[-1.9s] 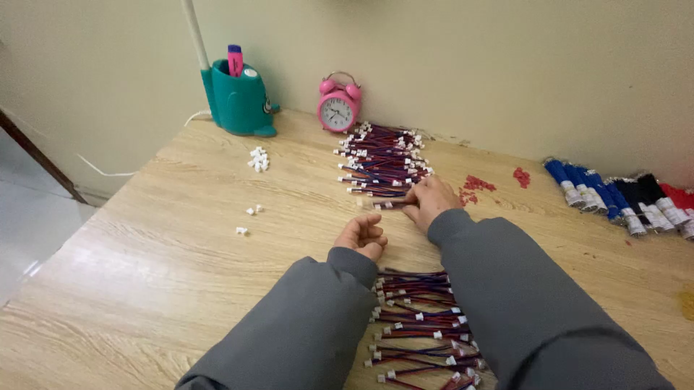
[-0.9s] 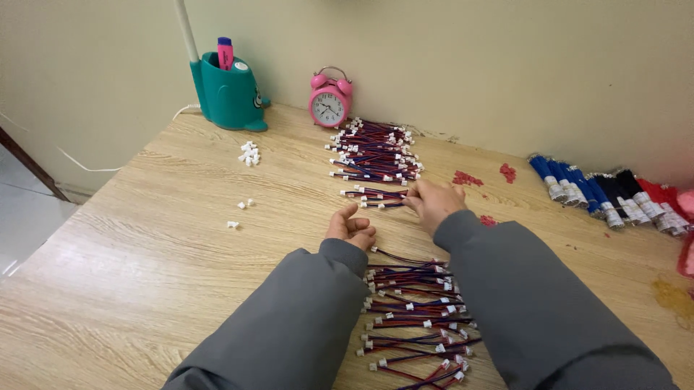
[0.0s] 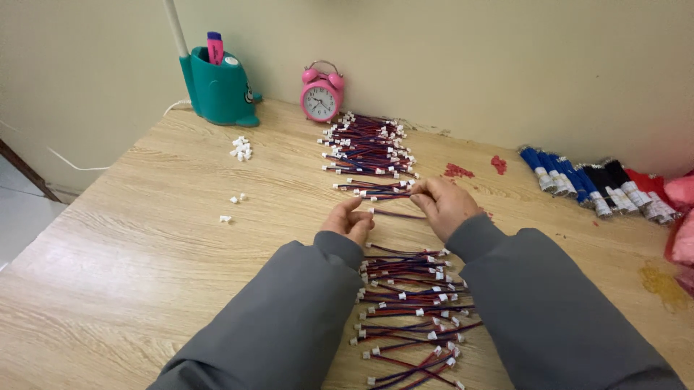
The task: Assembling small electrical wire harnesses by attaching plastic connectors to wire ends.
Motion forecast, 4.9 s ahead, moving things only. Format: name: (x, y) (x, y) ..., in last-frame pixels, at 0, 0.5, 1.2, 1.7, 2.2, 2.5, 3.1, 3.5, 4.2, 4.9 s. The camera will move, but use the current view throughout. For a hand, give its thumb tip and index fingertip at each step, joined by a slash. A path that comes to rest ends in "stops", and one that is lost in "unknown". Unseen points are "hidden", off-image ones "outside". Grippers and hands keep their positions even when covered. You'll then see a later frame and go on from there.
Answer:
red and blue wire with white connectors: (399, 251) (407, 256) (404, 243) (404, 240) (405, 242) (406, 243) (407, 246) (409, 247) (408, 247) (383, 234)
left hand: (364, 222)/(357, 202) (382, 246)/(391, 242) (378, 240)/(379, 231) (378, 237)/(378, 230) (376, 234)/(379, 228) (377, 235)/(380, 230) (375, 234)/(380, 230) (378, 235)/(383, 231) (378, 234)/(382, 231) (375, 231)/(375, 225)
right hand: (415, 199)/(415, 196) (433, 260)/(435, 259) (464, 226)/(462, 228) (501, 239)/(489, 232) (489, 240)/(487, 237) (491, 243)/(483, 244) (485, 247)/(486, 242) (470, 254)/(472, 249) (475, 239)/(476, 231) (388, 236)/(388, 226)

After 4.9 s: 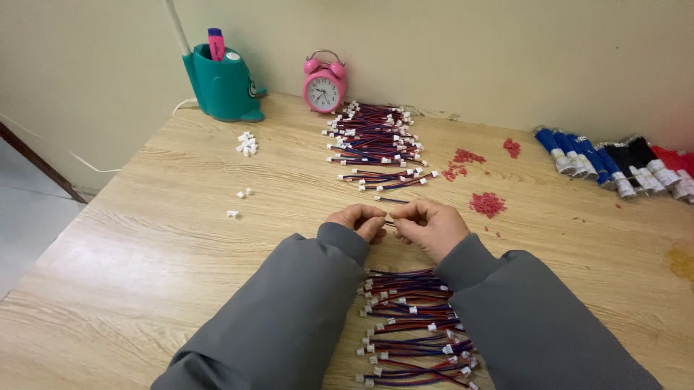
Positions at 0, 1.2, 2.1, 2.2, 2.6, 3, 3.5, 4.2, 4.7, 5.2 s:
red and blue wire with white connectors: (390, 223) (397, 218) (409, 224) (411, 224) (400, 212) (397, 205) (391, 197) (394, 200) stops
pile of red and blue wire harnesses: (414, 328) (414, 328) (414, 328) (414, 328) (414, 328) (414, 328) (414, 328) (418, 331) (419, 335) (427, 352)
left hand: (383, 220)/(382, 214) (383, 217)/(372, 204) (383, 221)/(374, 203) (383, 221)/(374, 202) (375, 211)/(365, 195) (356, 204)/(356, 194) (348, 200)/(351, 192) (353, 200)/(356, 194) stops
right hand: (395, 225)/(394, 215) (390, 221)/(391, 204) (400, 222)/(395, 218) (399, 223)/(395, 218) (417, 203)/(415, 191) (475, 227)/(476, 221) (447, 258)/(444, 245) (444, 271)/(445, 265) (425, 320)/(427, 283) (458, 306)/(456, 279)

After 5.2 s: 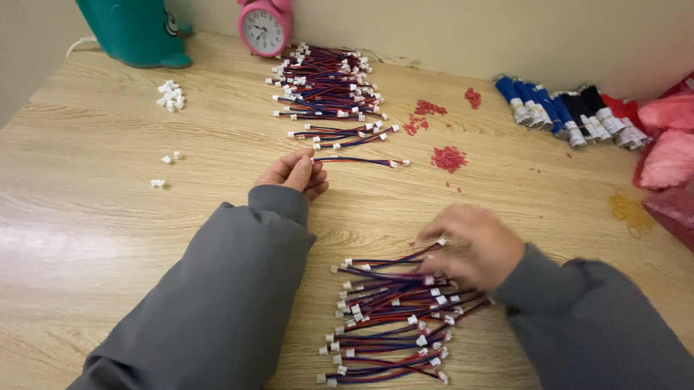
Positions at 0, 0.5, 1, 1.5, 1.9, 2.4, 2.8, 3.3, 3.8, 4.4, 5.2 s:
right hand: (421, 266)/(419, 238) (431, 230)/(434, 220) (407, 246)/(415, 243) (408, 227)/(412, 221) (401, 216)/(406, 213) (391, 234)/(394, 223) (383, 220)/(393, 218) (386, 228)/(392, 221) (398, 214)/(399, 213) (398, 225)/(406, 223) (362, 211)/(366, 202)

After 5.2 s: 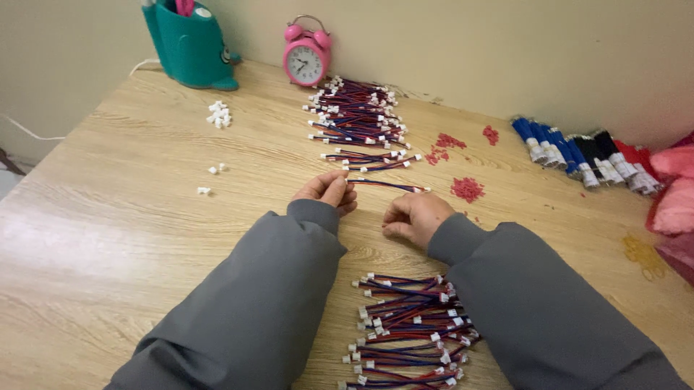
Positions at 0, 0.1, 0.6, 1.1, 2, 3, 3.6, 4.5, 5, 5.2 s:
red and blue wire with white connectors: (395, 185) (395, 185) (395, 185) (395, 185) (395, 185) (395, 185) (395, 185) (388, 182) (403, 204) (405, 212)
red and blue wire with white connectors: (382, 183) (382, 183) (385, 183) (389, 197) (397, 204) (395, 206) (396, 211) (405, 216) (390, 257) (390, 257)
left hand: (343, 180)/(345, 173) (341, 180)/(344, 174) (344, 179)/(346, 173) (361, 191)/(363, 185) (377, 201)/(371, 191) (375, 203)/(368, 192) (382, 211)/(377, 197) (365, 203)/(359, 186) (371, 195)/(368, 191) (369, 202)/(366, 197)
right hand: (384, 231)/(389, 223) (382, 229)/(384, 223) (395, 226)/(395, 220) (405, 204)/(401, 201) (396, 205)/(395, 196) (390, 208)/(392, 201) (394, 215)/(390, 208) (400, 185)/(408, 185) (415, 207)/(423, 207) (456, 185)/(457, 184)

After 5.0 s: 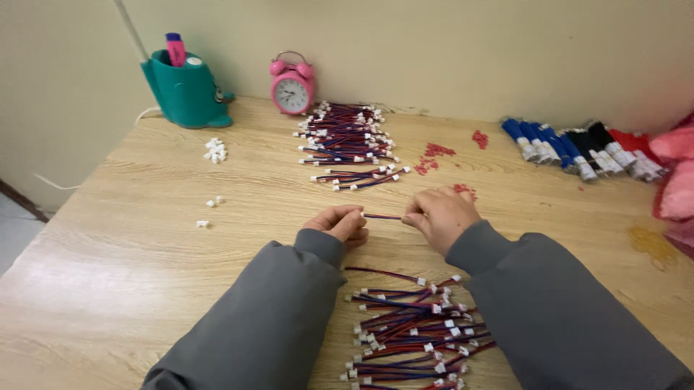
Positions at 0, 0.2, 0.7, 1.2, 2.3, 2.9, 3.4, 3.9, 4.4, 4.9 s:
red and blue wire with white connectors: (395, 218) (399, 225) (393, 241) (389, 237) (365, 214) stops
left hand: (362, 213)/(359, 209) (361, 219)/(359, 214) (354, 214)/(356, 211) (355, 212)/(355, 214) (351, 207)/(347, 201) (357, 211)/(352, 202) (356, 211)/(351, 200) stops
right hand: (405, 220)/(413, 220) (444, 195)/(445, 193) (473, 228)/(480, 222) (477, 202)/(483, 204) (370, 213)/(367, 206) (362, 218)/(364, 209) (360, 216)/(364, 211) (361, 219)/(364, 210) (362, 217)/(364, 210) (360, 219)/(367, 204)

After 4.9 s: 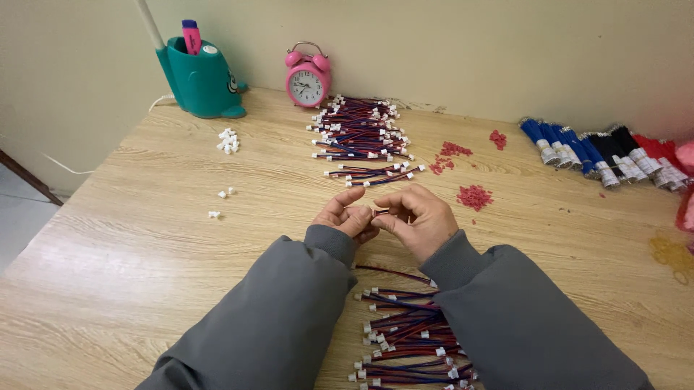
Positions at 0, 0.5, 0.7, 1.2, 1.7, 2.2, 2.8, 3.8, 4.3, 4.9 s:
red and blue wire with white connectors: (381, 212) (379, 213) (380, 213) (376, 239) stops
red and blue wire with white connectors: (387, 179) (387, 179) (387, 179) (380, 183) (380, 187) (399, 208) (398, 208) (377, 211) (374, 209) (382, 211)
left hand: (365, 208)/(361, 194) (368, 210)/(363, 194) (370, 210)/(369, 191) (354, 215)/(350, 189) (354, 208)/(346, 191) (368, 208)/(367, 204) stops
right hand: (373, 217)/(380, 202) (380, 215)/(377, 208) (381, 216)/(376, 207) (393, 183)/(392, 175) (380, 185)/(383, 183) (486, 188)/(484, 183) (470, 225)/(473, 223) (386, 214)/(383, 201) (377, 215)/(378, 201) (374, 216)/(373, 198)

